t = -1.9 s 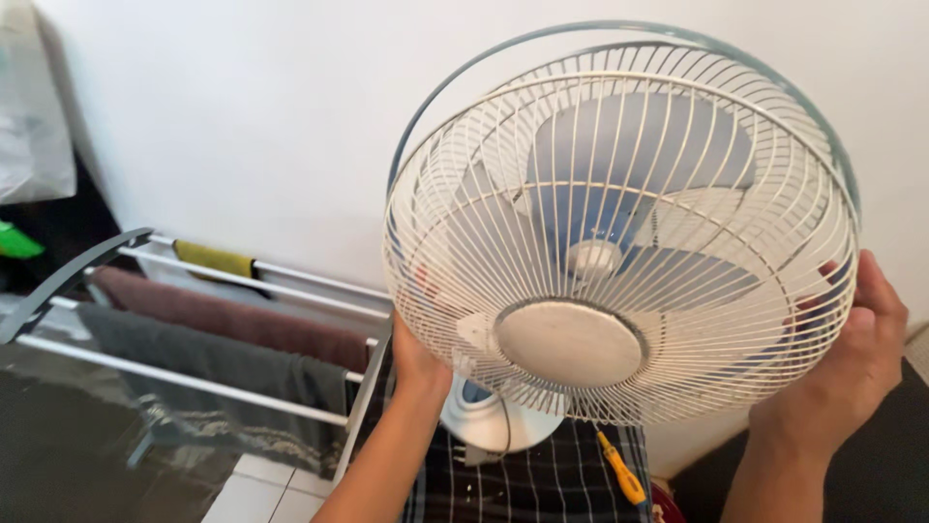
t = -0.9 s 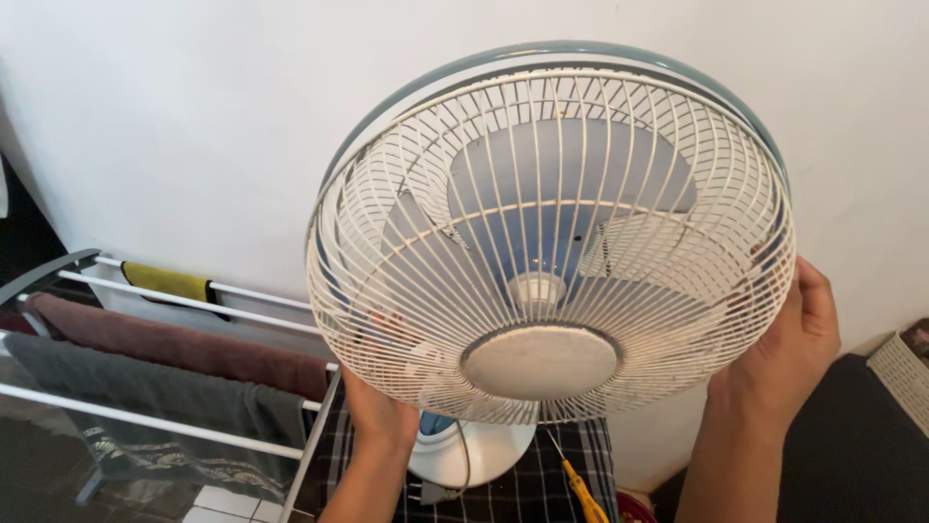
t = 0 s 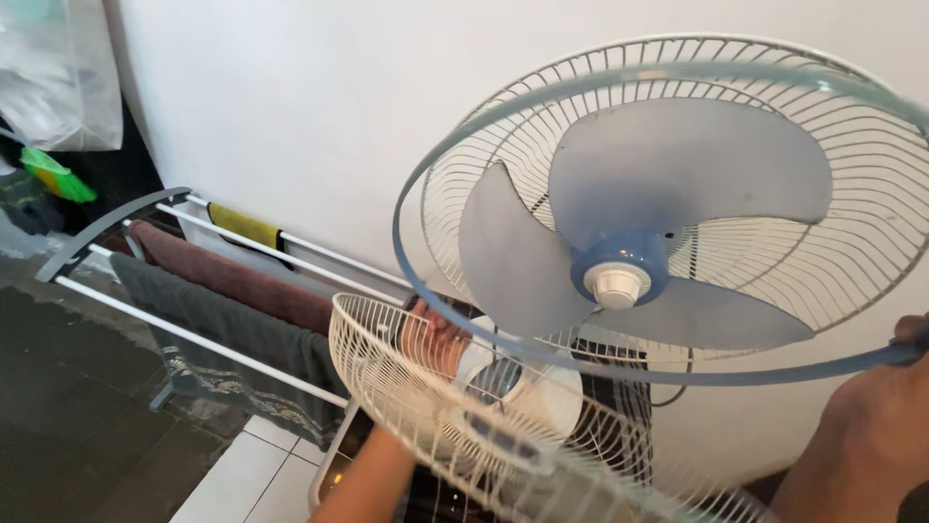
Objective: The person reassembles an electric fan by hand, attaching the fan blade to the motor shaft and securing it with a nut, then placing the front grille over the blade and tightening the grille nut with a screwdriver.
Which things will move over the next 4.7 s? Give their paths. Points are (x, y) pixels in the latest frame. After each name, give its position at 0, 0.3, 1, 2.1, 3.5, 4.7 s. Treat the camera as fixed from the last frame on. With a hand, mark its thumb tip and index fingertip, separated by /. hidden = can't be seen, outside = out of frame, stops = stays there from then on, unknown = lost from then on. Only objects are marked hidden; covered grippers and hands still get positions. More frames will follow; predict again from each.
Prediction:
white wire front fan grille: (508, 429) (464, 420) (463, 416) (486, 430) (497, 485) (577, 380)
blue-grey grille retaining ring: (668, 225) (677, 205) (652, 200) (651, 204) (607, 237) (624, 264)
left hand: (423, 299)/(436, 310) (410, 277)/(439, 268) (417, 262)/(439, 261) (412, 266)/(425, 270) (426, 279)/(448, 268) (351, 329)/(390, 310)
right hand: (919, 336)/(909, 335) outside/(908, 286) (922, 275)/(895, 268) (914, 279)/(907, 260) (708, 355)/(724, 349) (826, 522)/(840, 442)

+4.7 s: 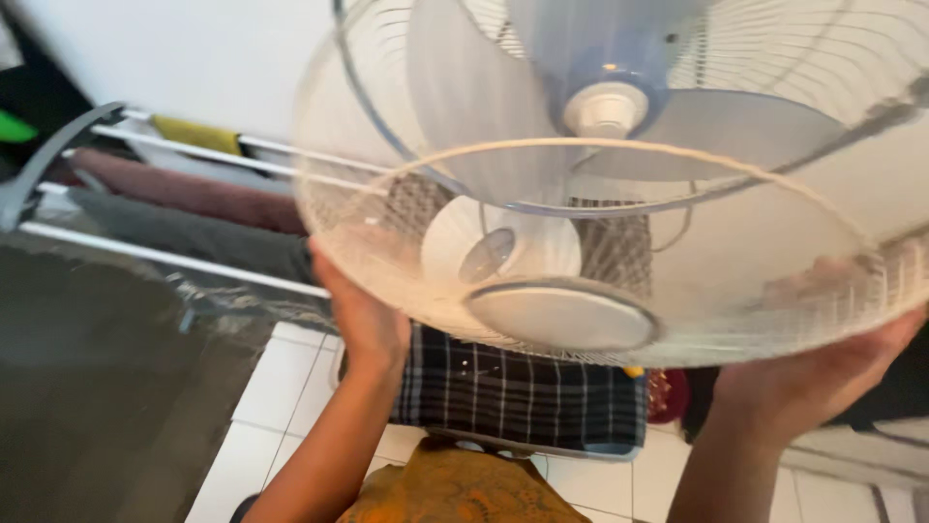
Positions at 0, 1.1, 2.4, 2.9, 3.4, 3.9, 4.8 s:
white wire front fan grille: (581, 254) (612, 112) (611, 103) (606, 104) (612, 96) (584, 59) (620, 94)
blue-grey grille retaining ring: (624, 102) (607, 74) (606, 66) (601, 67) (621, 42) outside (615, 36)
left hand: (316, 246)/(356, 215) (368, 167)/(384, 136) (370, 132)/(329, 85) (357, 139)/(333, 94) (364, 152)/(356, 117) (347, 154)/(335, 113) (373, 174)/(359, 138)
right hand: (866, 353)/(878, 265) (886, 197)/(906, 150) (844, 194)/(891, 178) (831, 196)/(885, 177) (858, 180)/(895, 164) (849, 177)/(885, 131) (883, 163)/(908, 101)

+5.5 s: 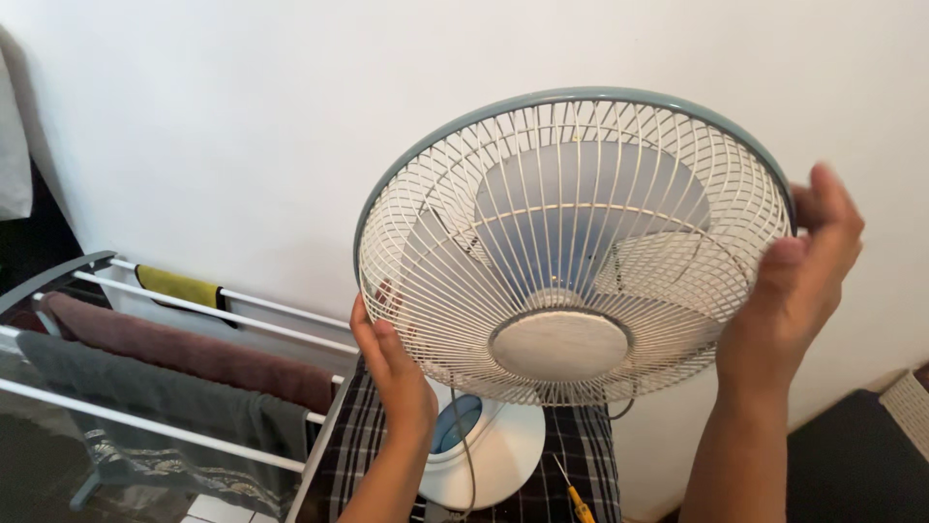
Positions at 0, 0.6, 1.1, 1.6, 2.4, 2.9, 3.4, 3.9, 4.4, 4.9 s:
white wire front fan grille: (569, 264) (584, 264) (568, 296) (545, 291) (536, 295) (546, 286) (548, 254) (561, 271) (598, 270) (581, 258)
blue-grey grille retaining ring: (575, 232) (588, 230) hidden hidden hidden (591, 253) (794, 239) (778, 275) (799, 253) (799, 253)
yellow-handled screwdriver: (578, 500) (578, 500) (578, 500) (578, 500) (578, 500) (578, 500) (578, 500) (578, 500) (594, 495) (901, 298)
left hand: (378, 320)/(369, 290) (397, 296)/(368, 238) (427, 221)/(398, 182) (443, 375)/(436, 342) (503, 380)/(503, 361) (463, 388)/(408, 347) (592, 334)/(563, 243) (558, 336)/(546, 246) (606, 332)/(669, 305) (696, 354)/(695, 289)

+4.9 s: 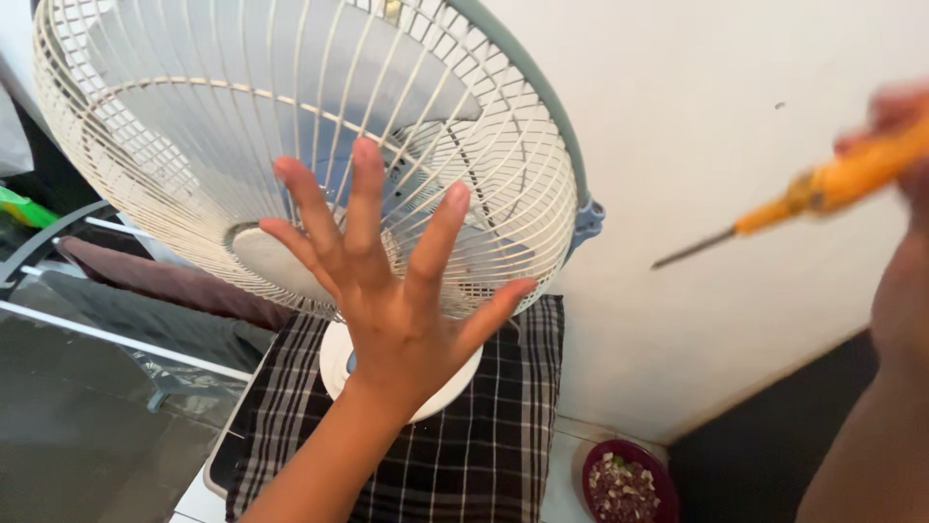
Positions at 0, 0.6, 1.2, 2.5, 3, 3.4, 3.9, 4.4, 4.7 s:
white wire front fan grille: (298, 167) (355, 165) (372, 234) (368, 235) (367, 231) (364, 233) (358, 224) (356, 230) (358, 232)
blue-grey grille retaining ring: (559, 116) (559, 116) (559, 116) (583, 146) (586, 139) (586, 140) (575, 122) (576, 125) (579, 130)
yellow-handled screwdriver: (813, 192) (756, 90) (696, 106) hidden (691, 134) (692, 133) (693, 132) (693, 120) (692, 131)
left hand: (523, 282)/(468, 199) (554, 272)/(592, 215) (604, 259)/(570, 214) (589, 247)/(595, 255) (592, 246)/(600, 257) (588, 246)/(602, 253) (592, 245)/(603, 250) (587, 246)/(598, 256) (589, 247)/(599, 256)
right hand: (907, 157)/(866, 137) (850, 85)/(795, 70) (731, 28)/(681, 41) unknown

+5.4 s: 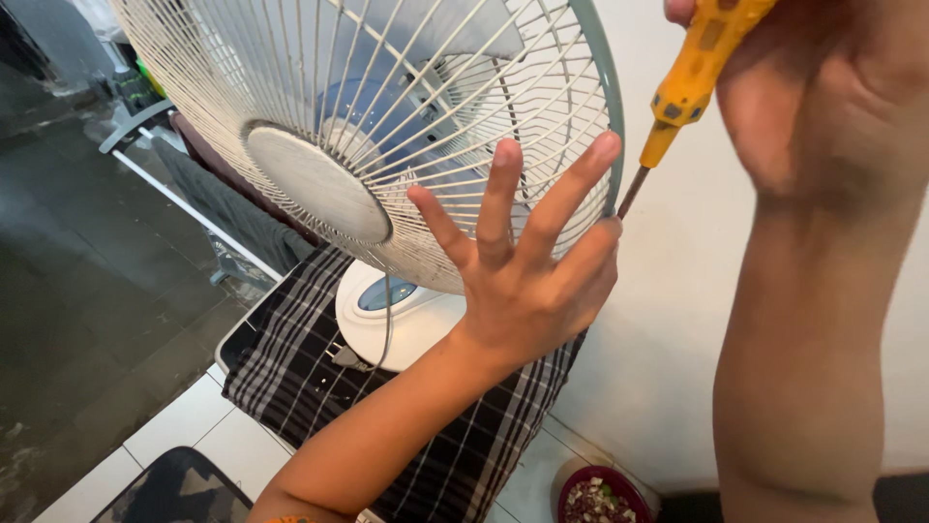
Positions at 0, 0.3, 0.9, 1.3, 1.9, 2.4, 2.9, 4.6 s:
white wire front fan grille: (359, 138) (361, 136) (357, 138) (358, 137) (364, 137) (372, 137) (382, 130) (441, 164)
blue-grey grille retaining ring: (614, 102) (620, 102) (611, 92) (617, 90) (619, 86) (626, 82) (628, 57) hidden
yellow-handled screwdriver: (682, 96) (698, 104) (701, 99) (698, 94) (696, 101) (716, 109) (729, 88) hidden
left hand: (581, 226)/(593, 239) (580, 226)/(592, 238) (581, 225)/(591, 239) (580, 224)/(591, 242) (580, 228)/(589, 245) (585, 228)/(594, 248) (601, 231)/(599, 252) (193, 110)/(224, 76)

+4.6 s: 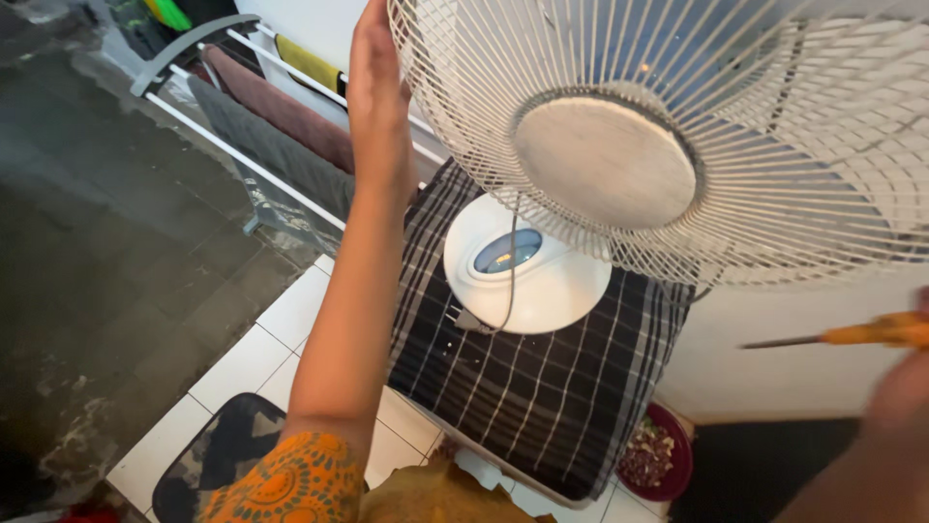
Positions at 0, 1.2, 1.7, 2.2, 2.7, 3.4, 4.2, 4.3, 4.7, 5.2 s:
white wire front fan grille: (639, 131) (677, 147) stops
yellow-handled screwdriver: hidden (589, 340) (504, 347) stops
left hand: (380, 55)/(391, 15) (435, 265)/(469, 276) (395, 227)/(444, 234) (407, 250)/(445, 254) (400, 254)/(439, 258) (399, 255)/(438, 261) (400, 259)/(437, 262) (400, 259)/(437, 263) (402, 264)/(438, 269) (309, 198)/(368, 177)

